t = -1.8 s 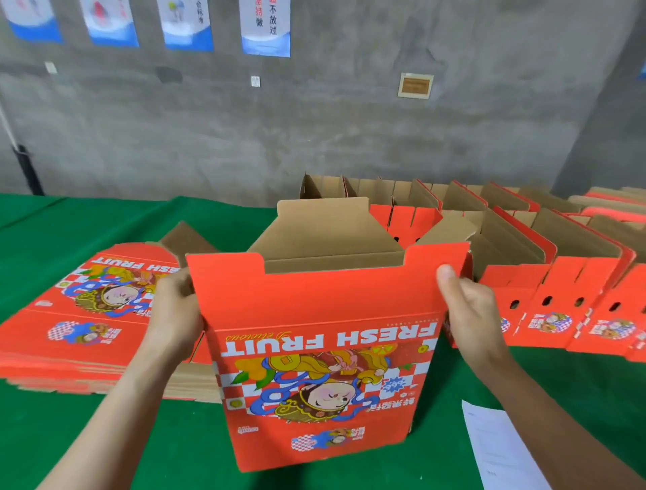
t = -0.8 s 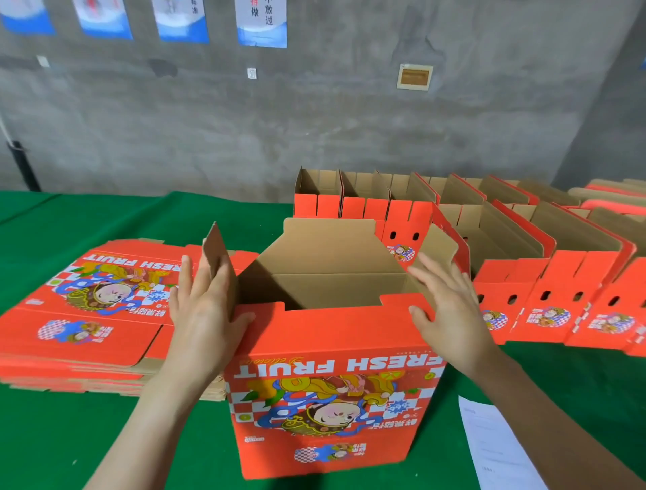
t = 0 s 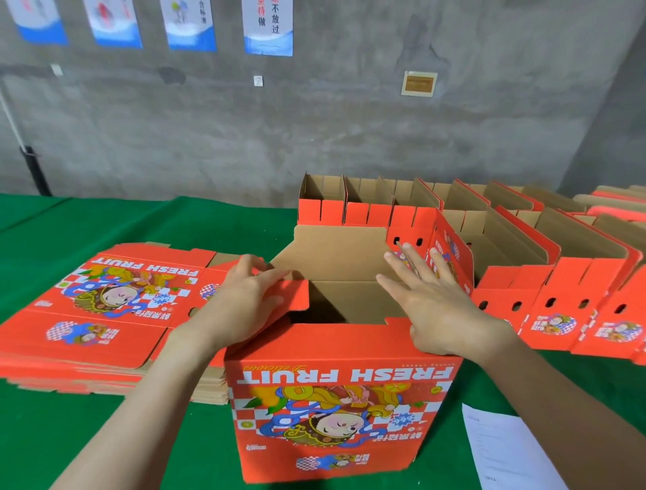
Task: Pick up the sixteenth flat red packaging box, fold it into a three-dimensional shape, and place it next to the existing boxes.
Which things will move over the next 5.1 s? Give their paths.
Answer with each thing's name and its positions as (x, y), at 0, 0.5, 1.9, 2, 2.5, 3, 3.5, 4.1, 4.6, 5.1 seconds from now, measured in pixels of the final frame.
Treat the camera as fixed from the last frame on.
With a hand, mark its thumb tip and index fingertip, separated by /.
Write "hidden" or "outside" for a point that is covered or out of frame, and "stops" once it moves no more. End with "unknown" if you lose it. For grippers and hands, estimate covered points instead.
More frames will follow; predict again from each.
red fruit packaging box: (338, 374) (337, 372) (341, 379) (340, 378) (339, 375) (341, 369) (345, 335) (385, 296) (371, 303) (427, 277)
left hand: (279, 293)/(289, 263) (284, 299)/(286, 253) (308, 326)/(303, 268) (309, 326)/(304, 267) (291, 288)/(284, 254) (259, 302)/(254, 284) (239, 281)/(243, 281) (316, 309)/(318, 285) (364, 294)/(366, 289) (390, 261)/(401, 266)
right hand: (417, 314)/(377, 261) (397, 317)/(384, 315) (380, 315)/(380, 279) (380, 315)/(380, 279) (384, 304)/(380, 283) (416, 330)/(429, 344) (445, 270)/(425, 275) (383, 346)/(409, 304) (359, 384)/(337, 337) (395, 351)/(382, 310)

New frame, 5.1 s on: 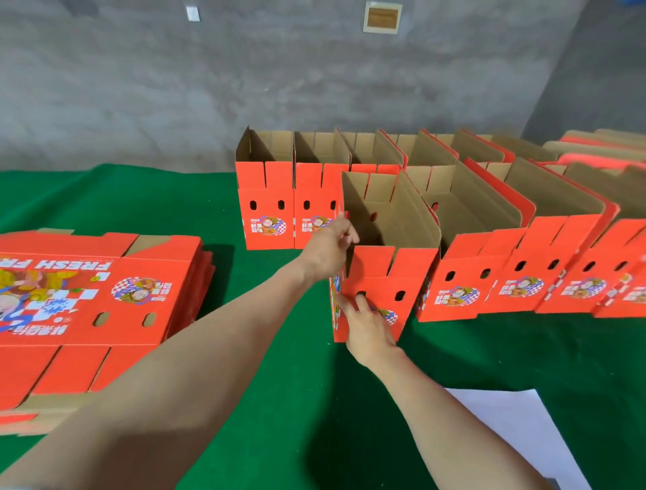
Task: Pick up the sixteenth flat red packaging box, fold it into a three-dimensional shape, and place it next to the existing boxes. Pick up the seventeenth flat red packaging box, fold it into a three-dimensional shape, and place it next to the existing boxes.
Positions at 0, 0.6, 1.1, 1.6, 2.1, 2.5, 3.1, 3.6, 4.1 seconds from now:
red fruit packaging box: (386, 255) (413, 237) stops
red fruit packaging box: (66, 308) (66, 308) (38, 316) (96, 354) (159, 382) (269, 345) (292, 327) (285, 345) (281, 345)
left hand: (342, 237)/(355, 243) (295, 249)/(298, 230) (185, 302)/(167, 277) (152, 372)/(146, 345) (137, 374)/(124, 348) (76, 312)/(69, 302) (83, 320)/(106, 301) (74, 355)/(71, 289) outside/(98, 292)
right hand: (355, 336)/(339, 291) (388, 307)/(376, 263) (329, 307)/(329, 294) (246, 344)/(249, 331) (272, 332)/(267, 350) (367, 309)/(370, 328) (362, 283)/(379, 238) (304, 299)/(310, 270) (322, 310)/(331, 307)

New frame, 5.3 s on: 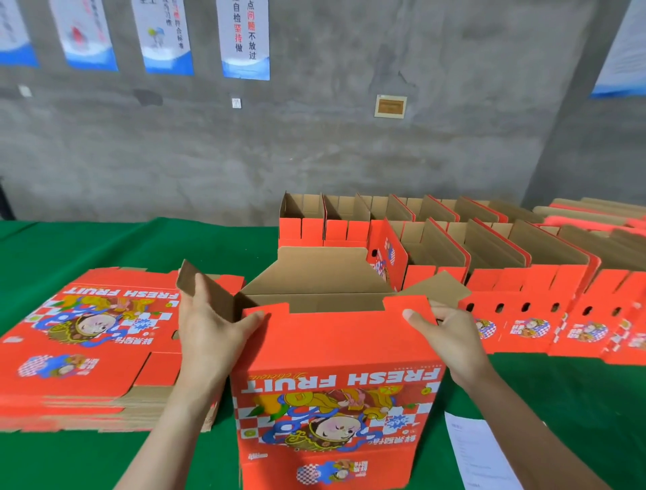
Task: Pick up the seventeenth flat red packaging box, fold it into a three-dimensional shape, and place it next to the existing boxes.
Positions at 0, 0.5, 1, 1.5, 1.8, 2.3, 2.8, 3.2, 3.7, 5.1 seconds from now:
red fruit packaging box: (333, 379) (333, 372) (337, 370) (335, 368) (334, 368) (336, 369) (336, 373) (338, 376) (339, 377) (310, 303)
left hand: (263, 312)/(214, 284) (269, 338)/(253, 262) (273, 333)/(295, 285) (282, 313)/(299, 276) (282, 305)/(297, 266) (283, 307)/(293, 271) (293, 305)/(287, 306) (307, 326)/(288, 286) (308, 320)/(290, 284) (208, 299)/(217, 279)
right hand: (406, 311)/(400, 314) (404, 336)/(412, 294) (409, 337)/(373, 281) (407, 341)/(375, 285) (388, 332)/(362, 321) (394, 303)/(389, 301) (383, 303)/(383, 287) (372, 317)/(382, 282) (375, 312)/(382, 281) (397, 308)/(388, 308)

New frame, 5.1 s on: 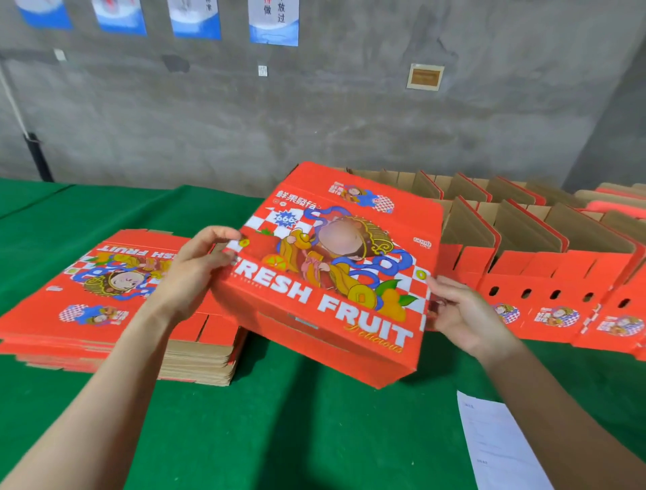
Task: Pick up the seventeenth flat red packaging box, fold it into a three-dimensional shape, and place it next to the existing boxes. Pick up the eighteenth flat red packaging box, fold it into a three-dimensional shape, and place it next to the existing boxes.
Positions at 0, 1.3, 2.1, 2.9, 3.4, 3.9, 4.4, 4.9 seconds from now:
red fruit packaging box: (331, 271) (358, 296) (395, 264) (442, 265) (464, 263) (470, 260) (466, 260) (465, 257)
red fruit packaging box: (116, 288) (116, 288) (116, 288) (116, 288) (116, 288) (116, 288) (116, 288) (147, 295)
left hand: (231, 260)/(240, 241) (340, 287)/(339, 270) (374, 250)/(367, 233) (421, 248)/(414, 239) (441, 236)/(440, 225) (448, 235)/(454, 244) (302, 255)/(303, 267) (176, 320)/(180, 302)
right hand: (421, 282)/(411, 282) (365, 389)/(349, 349) (397, 318)/(374, 285) (449, 329)/(425, 296) (459, 310)/(445, 284) (464, 280)/(460, 251) (436, 257)/(439, 228) (287, 315)/(286, 302)

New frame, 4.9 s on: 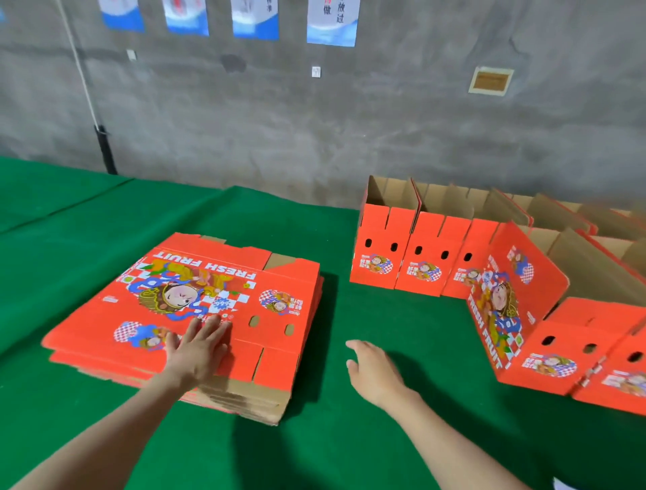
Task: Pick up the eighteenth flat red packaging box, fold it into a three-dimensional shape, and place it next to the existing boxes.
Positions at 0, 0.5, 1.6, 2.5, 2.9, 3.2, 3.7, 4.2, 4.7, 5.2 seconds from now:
red fruit packaging box: (197, 306) (232, 374) (373, 376) (377, 370) (396, 389) (398, 397) (389, 391) (388, 396) (383, 397) (384, 400)
left hand: (227, 343)/(231, 321) (248, 373)/(247, 348) (280, 323)/(282, 296) (291, 337)/(289, 279) (289, 342)/(282, 295) (336, 340)/(284, 298) (342, 362)/(321, 285) (383, 369)/(388, 315) (370, 328)/(378, 275) (391, 358)/(374, 324)
right hand: (349, 355)/(347, 337) (355, 365)/(353, 377) (458, 317)/(478, 320) (531, 364)/(555, 379) (612, 369)/(565, 381) (554, 380)/(556, 367) (534, 385)/(489, 330) (505, 377)/(484, 322) (524, 371)/(520, 382) (500, 352)/(493, 324)

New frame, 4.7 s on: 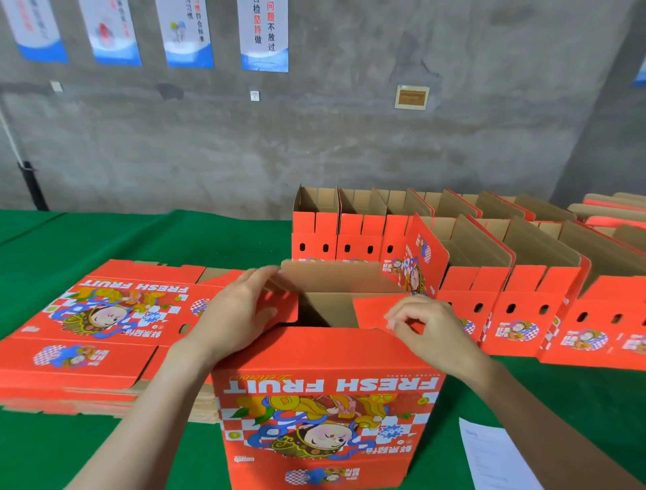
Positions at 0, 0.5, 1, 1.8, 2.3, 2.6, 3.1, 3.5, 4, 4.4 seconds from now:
red fruit packaging box: (325, 384) (325, 386) (328, 390) (329, 394) (325, 389) (334, 340) (336, 306) (381, 318) (386, 301) (407, 279)
left hand: (273, 308)/(277, 264) (289, 328)/(277, 304) (292, 345)/(283, 284) (294, 318)/(280, 283) (232, 307)/(235, 319) (218, 280)/(248, 298) (241, 325)/(248, 308) (300, 324)/(300, 308) (354, 310)/(364, 281) (381, 291)/(391, 267)
right hand: (392, 321)/(388, 330) (378, 312)/(376, 292) (370, 322)/(376, 287) (375, 310)/(377, 291) (414, 352)/(410, 375) (431, 336)/(426, 347) (414, 337)/(414, 291) (377, 381)/(361, 346) (382, 372)/(363, 330) (409, 342)/(387, 305)

